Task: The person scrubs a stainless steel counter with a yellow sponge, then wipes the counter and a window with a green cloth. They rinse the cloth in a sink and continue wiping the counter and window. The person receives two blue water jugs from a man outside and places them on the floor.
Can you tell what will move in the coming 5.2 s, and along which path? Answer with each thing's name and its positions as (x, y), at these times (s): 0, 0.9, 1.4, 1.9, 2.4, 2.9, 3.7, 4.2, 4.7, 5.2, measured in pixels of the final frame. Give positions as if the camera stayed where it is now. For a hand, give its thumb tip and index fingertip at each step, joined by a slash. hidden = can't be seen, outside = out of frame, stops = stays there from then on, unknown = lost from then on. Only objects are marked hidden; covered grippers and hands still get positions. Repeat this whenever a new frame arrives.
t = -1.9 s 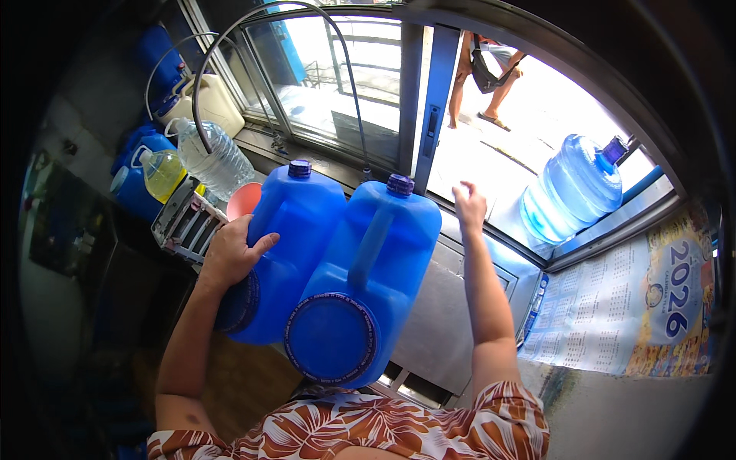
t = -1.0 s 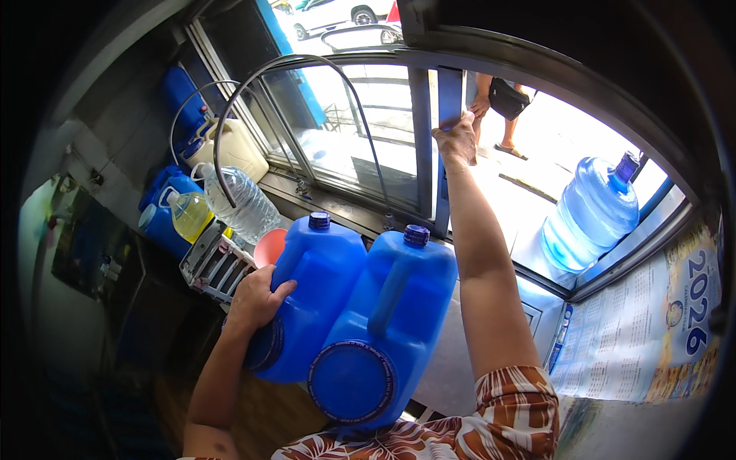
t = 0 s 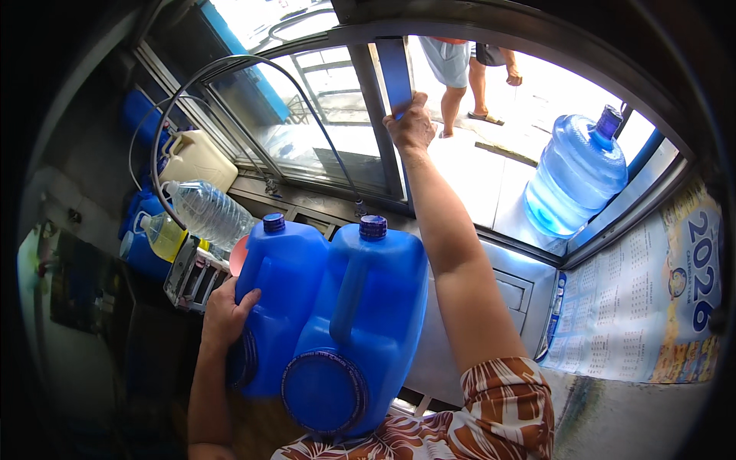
blue water jug: (274, 305) (266, 307) (258, 311) (254, 314) (243, 333) (183, 412) outside outside (189, 459) (190, 439)
blue water jug: (359, 328) (359, 328) (359, 328) (359, 328) (348, 340) (272, 408) (179, 416) (155, 396) (175, 375) (178, 383)
sliding glass window panel: (322, 121) (443, 131) (492, 142) (511, 130) (541, 207) stops
left hand: (257, 291)/(251, 286) (260, 283)/(252, 278) (263, 277)/(248, 262) (265, 274)/(251, 250) (269, 276)/(261, 262) (201, 387)/(179, 369) outside outside outside (207, 436)/(203, 431)
right hand: (391, 117)/(410, 100) (547, 145)/(576, 138) (607, 172)/(625, 186) (628, 177)/(637, 194) (401, 255)/(365, 246) (301, 341)/(293, 344) (185, 392)/(179, 385) (154, 371)/(150, 364) (176, 365)/(175, 360) (180, 377)/(179, 372)

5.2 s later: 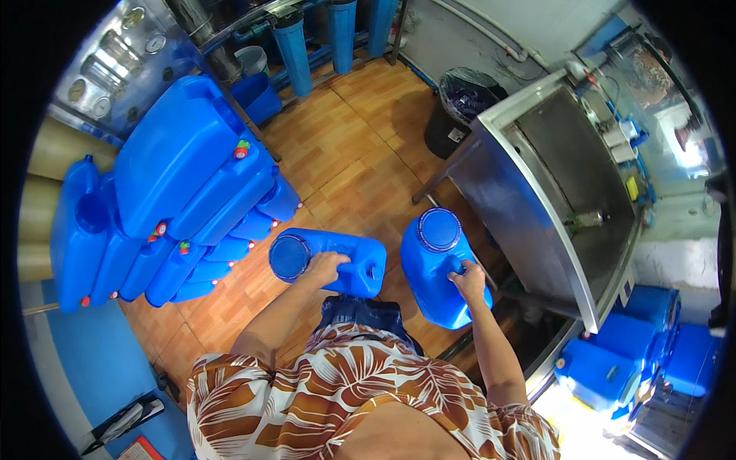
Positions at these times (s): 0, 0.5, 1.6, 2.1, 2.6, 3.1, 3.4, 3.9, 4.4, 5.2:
blue water jug: (331, 262) (362, 218) (367, 231) hidden hidden hidden hidden hidden hidden hidden
blue water jug: (443, 270) (409, 205) (383, 190) (383, 190) hidden hidden hidden hidden hidden hidden
left hand: (337, 275)/(347, 260) (369, 259)/(368, 243) (330, 333)/(315, 328) (244, 398)/(216, 399) (202, 422)/(192, 420) (168, 427)/(165, 428) (127, 397)/(121, 394) (100, 374)/(96, 371) (75, 331)/(72, 325) (54, 256)/(53, 256)
right hand: (450, 275)/(459, 266) (415, 217)/(419, 207) (384, 254)/(379, 242) (230, 383)/(215, 374) (192, 358)/(187, 353) (140, 386)/(140, 384) (110, 356)/(110, 354) (90, 343)/(91, 342) (61, 280)/(62, 278) (62, 221)/(65, 218)

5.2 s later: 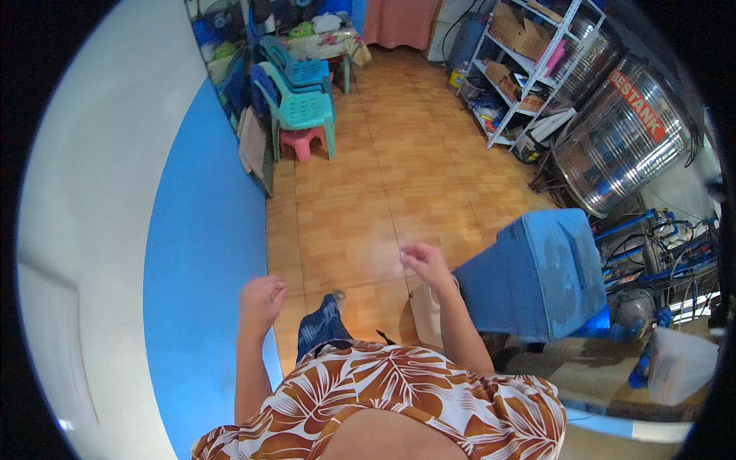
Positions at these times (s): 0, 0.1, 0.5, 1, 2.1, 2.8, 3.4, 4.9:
black power cord with plug: hidden hidden hidden hidden hidden (646, 254) (660, 260) (637, 225)
left hand: (288, 292)/(285, 288) (306, 266)/(302, 261) (414, 181)/(412, 174) (458, 120)/(459, 115) (587, 153)/(590, 154) (634, 196)/(639, 199) (639, 205)/(643, 209) (666, 267)/(663, 266)
right hand: (403, 258)/(403, 251) (411, 250)/(413, 246) (473, 198)/(476, 199) (507, 142)/(509, 143) (614, 191)/(611, 193) (644, 252)/(643, 256) (662, 265)/(660, 261) (638, 227)/(635, 225)

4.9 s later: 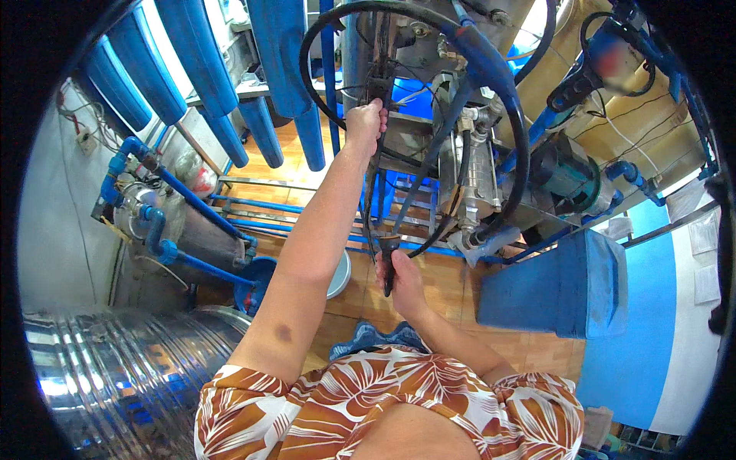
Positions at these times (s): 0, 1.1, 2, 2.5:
black power cord with plug: (388, 259) (414, 218) (426, 197) hidden
left hand: (382, 99)/(385, 112) (394, 249)/(400, 238) (456, 228)/(462, 208) (381, 388)/(366, 381)
right hand: (399, 252)/(380, 260) (423, 212)/(407, 207) (452, 281)/(452, 258) (397, 365)/(394, 368)

